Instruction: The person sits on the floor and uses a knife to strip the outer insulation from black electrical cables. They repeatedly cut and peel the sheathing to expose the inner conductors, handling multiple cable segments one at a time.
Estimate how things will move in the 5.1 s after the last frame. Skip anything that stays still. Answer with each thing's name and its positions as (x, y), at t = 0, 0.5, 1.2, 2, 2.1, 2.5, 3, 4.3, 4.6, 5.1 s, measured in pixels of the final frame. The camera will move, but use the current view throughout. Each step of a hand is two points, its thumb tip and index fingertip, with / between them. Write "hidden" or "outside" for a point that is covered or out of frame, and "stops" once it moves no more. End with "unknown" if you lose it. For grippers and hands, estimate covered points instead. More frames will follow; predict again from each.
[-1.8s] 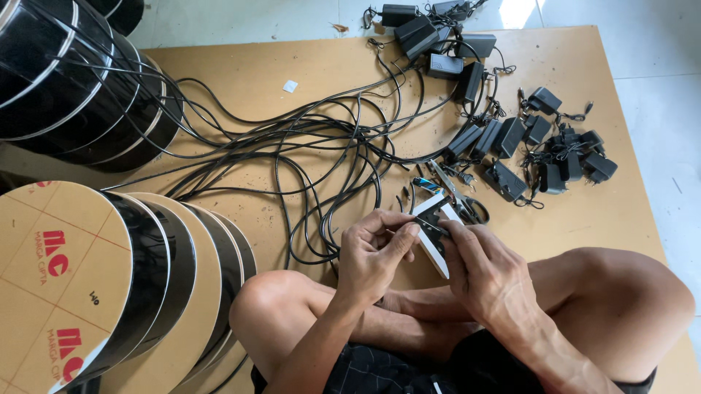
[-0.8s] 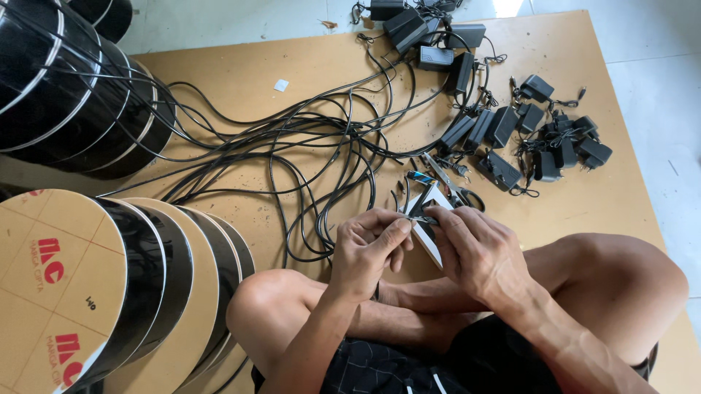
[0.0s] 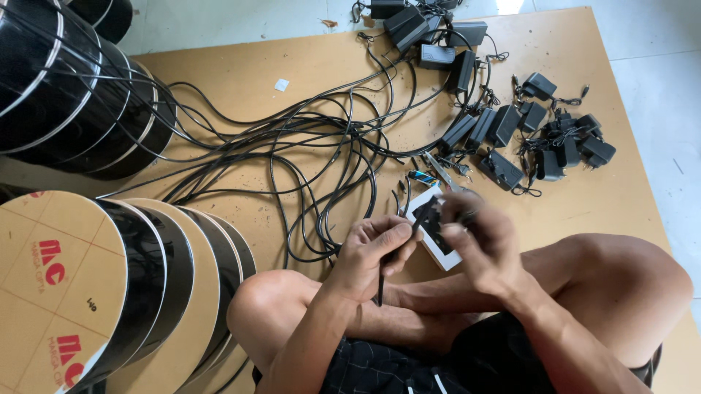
yellow-handled utility knife: (466, 219) (442, 280) (455, 276) (479, 249) (481, 245) (560, 95) (427, 218) (468, 239) (439, 241) (449, 229)
black electrical cable: (388, 257) (385, 286) (428, 242) (393, 242) (393, 241) (351, 253) (396, 257) (414, 255) (405, 275) (401, 236)
black electrical cable: hidden hidden hidden hidden hidden hidden hidden (316, 208) (313, 211) (332, 208)
left hand: (409, 227)/(417, 232) (417, 237)/(423, 231) (421, 239)/(431, 238) (424, 228)/(432, 231) (423, 232)/(432, 236) (357, 203)/(364, 193) (404, 216)/(397, 196) (318, 224)/(332, 220) (317, 226)/(330, 237) (344, 213)/(352, 219)
right hand: (446, 223)/(433, 199) (445, 218)/(438, 217) (441, 210)/(430, 233) (443, 233)/(433, 229) (447, 232)/(436, 229) (503, 124)/(529, 82) (392, 237)/(389, 229) (441, 199)/(437, 195) (410, 211)/(404, 221) (428, 182)/(412, 182)

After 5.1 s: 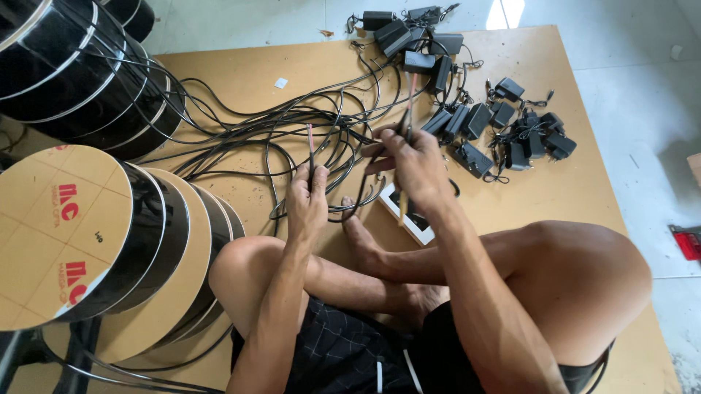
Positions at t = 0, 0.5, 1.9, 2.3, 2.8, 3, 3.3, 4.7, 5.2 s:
yellow-handled utility knife: (404, 175) (426, 164) (418, 144) (413, 141) (415, 147) (422, 146) (398, 158) (378, 180) (376, 177)
black electrical cable: (365, 181) (389, 195) (399, 190) (390, 191) (396, 195) (398, 190) (381, 192) (394, 157) (393, 155)
black electrical cable: (311, 166) (298, 174) hidden hidden hidden hidden hidden hidden hidden
black electrical cable: hidden hidden (372, 182) (357, 161) (358, 167) (359, 167) (366, 170) (356, 176) (357, 175)
left hand: (320, 166)/(327, 175) (337, 168)/(346, 175) (370, 195)/(371, 187) (355, 168)/(363, 163) (356, 175)/(363, 167) (357, 175)/(364, 168) (363, 174)/(372, 170) (364, 172)/(366, 174) (364, 173)/(366, 174)
right hand: (385, 132)/(374, 135) (399, 147)/(400, 140) (408, 156)/(405, 155) (399, 151)/(398, 147) (403, 160)/(406, 154) (405, 152)/(414, 152) (374, 162)/(375, 155) (383, 185)/(380, 177) (380, 182)/(378, 177)

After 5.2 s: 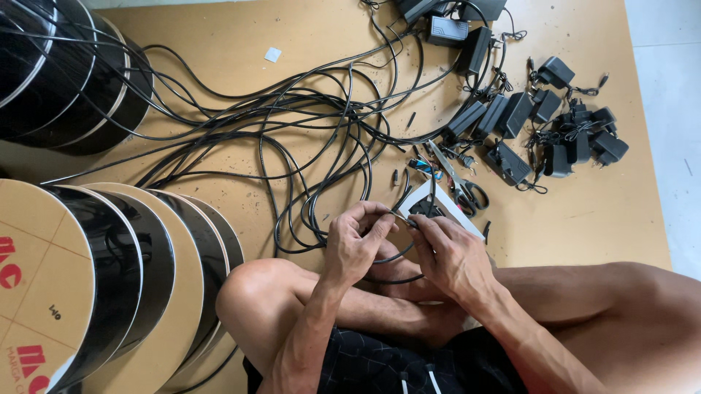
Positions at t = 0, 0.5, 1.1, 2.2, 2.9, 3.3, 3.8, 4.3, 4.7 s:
yellow-handled utility knife: (407, 221) (408, 221) (406, 217) (452, 199) (445, 271) (466, 201) (443, 272) (464, 224) (453, 224)
black electrical cable: (432, 195) (432, 194) (437, 195) (439, 187) (435, 195) (437, 250) (439, 193) (427, 248) (424, 258)
black electrical cable: (383, 219) (384, 219) (384, 218) (416, 221) (410, 237) (422, 229) (412, 235) (404, 220) (397, 220)
left hand: (394, 217)/(395, 217) (393, 218)/(395, 216) (395, 216)/(397, 213) (408, 227)/(418, 233) (412, 240)/(418, 235) (414, 234)/(424, 238) (408, 241)/(417, 240) (401, 224)/(402, 218) (404, 224)/(403, 216)
right hand: (413, 229)/(411, 222) (413, 229)/(411, 220) (411, 226)/(409, 213) (442, 216)/(437, 200) (416, 209)/(419, 230) (430, 212)/(428, 209) (425, 220)/(414, 219) (431, 221)/(424, 218) (418, 223)/(418, 210)

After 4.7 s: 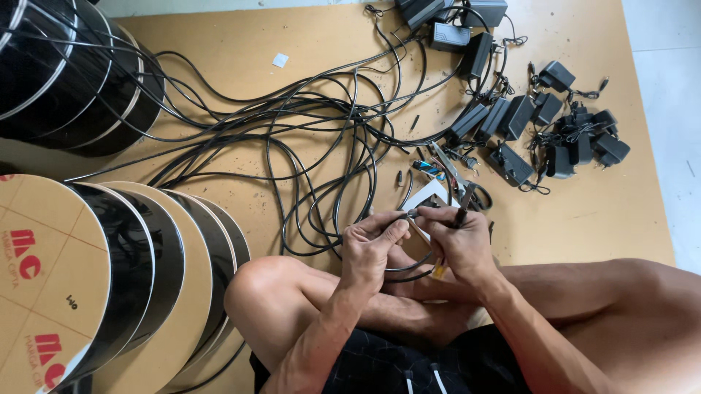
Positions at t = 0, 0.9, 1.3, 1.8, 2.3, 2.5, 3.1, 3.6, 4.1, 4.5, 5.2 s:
yellow-handled utility knife: (456, 221) (462, 215) (446, 220) (415, 225) (414, 223) (413, 222) (411, 225) (460, 214) (431, 273) (462, 229) (470, 244)
black electrical cable: (427, 255) (437, 249) (429, 252) (451, 200) (453, 200) (453, 201) (454, 201) (430, 257) (458, 203) (431, 256) (429, 260)
black electrical cable: (401, 218) (412, 221) (397, 211) (396, 211) (397, 211) (398, 210) (400, 217) (413, 226) (411, 236) (418, 230) (394, 244)
left hand: (408, 221)/(406, 214) (408, 228)/(411, 225) (395, 218)/(401, 216) (398, 220)/(400, 217) (397, 218)/(399, 216) (398, 219)/(401, 219) (397, 223)/(404, 245) (407, 230)/(415, 238) (411, 240)/(414, 236) (414, 233)/(417, 227) (418, 243)/(424, 240)
right hand: (421, 220)/(421, 207) (431, 212)/(423, 203) (444, 234)/(441, 218) (422, 238)/(417, 221) (422, 237)/(420, 221) (421, 237)/(419, 220) (421, 236)/(418, 222) (424, 213)/(427, 203) (422, 226)/(412, 226) (438, 216)/(434, 222) (431, 241)/(420, 228)

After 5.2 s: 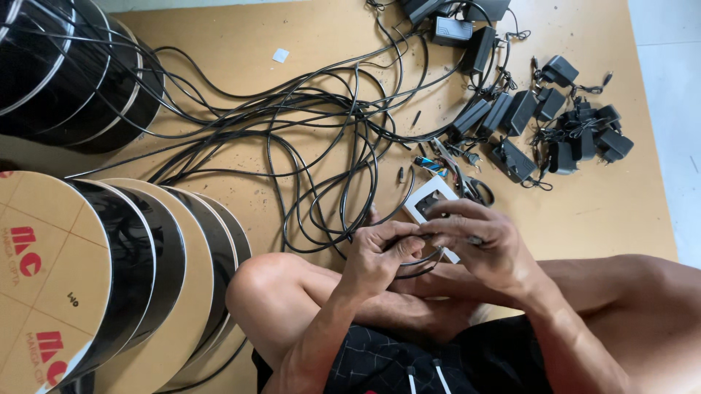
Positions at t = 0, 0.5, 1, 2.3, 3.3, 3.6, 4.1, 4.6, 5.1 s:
yellow-handled utility knife: (473, 240) (474, 238) hidden (424, 217) (477, 208) (467, 206) (430, 224) stops
black electrical cable: (432, 256) (432, 261) (443, 240) (420, 175) (448, 239) (447, 239) (465, 198) stops
black electrical cable: (396, 240) (414, 231) (369, 226) (398, 189) (374, 203) stops
left hand: (421, 239)/(427, 236) (420, 234)/(422, 228) (376, 229)/(381, 226) (399, 187)/(391, 168) (428, 214)/(432, 210) (422, 215)/(423, 210) (412, 217)/(410, 211) (413, 217)/(411, 212) (416, 221)/(411, 215)
right hand: (434, 237)/(423, 224) (419, 239)/(422, 226) (546, 164)/(540, 169) (399, 212)/(402, 211) (443, 204)/(436, 195) (439, 205)/(442, 188) (438, 235)/(431, 219) (431, 234)/(429, 223) (431, 233)/(429, 223)

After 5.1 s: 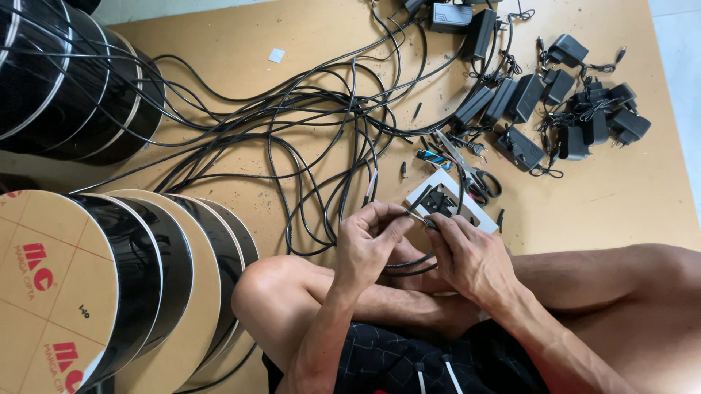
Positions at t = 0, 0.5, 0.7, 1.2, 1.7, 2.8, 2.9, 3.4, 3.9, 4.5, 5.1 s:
yellow-handled utility knife: (424, 220) (424, 219) (423, 218) (424, 222) (426, 230) (491, 233) (490, 235) (448, 232) (431, 229) stops
black electrical cable: (366, 200) (371, 206) (372, 208) (375, 213) (399, 219) (394, 222) (392, 218) (372, 208) (368, 207) (368, 207) (375, 211)
black electrical cable: (411, 209) (413, 210) (415, 211) (420, 214) (424, 219) (434, 235) (430, 232) (417, 217) (413, 216) (413, 216) (418, 217)
left hand: (413, 220)/(408, 213) (415, 221)/(414, 215) (413, 219)/(415, 214) (415, 222)/(422, 226) (420, 230)/(430, 243) (420, 231)/(431, 248) (418, 233)/(429, 241) (413, 225)/(413, 221) (412, 224)/(409, 220) (413, 226)/(408, 222) (417, 226)/(415, 226)
right hand: (430, 231)/(428, 221) (430, 230)/(426, 217) (429, 226)/(427, 215) (433, 227)/(429, 215) (433, 230)/(424, 216) (453, 221)/(447, 219) (455, 224)/(448, 225) (447, 237)/(437, 222) (432, 240)/(432, 235) (431, 240)/(430, 231) (433, 240)/(431, 228)

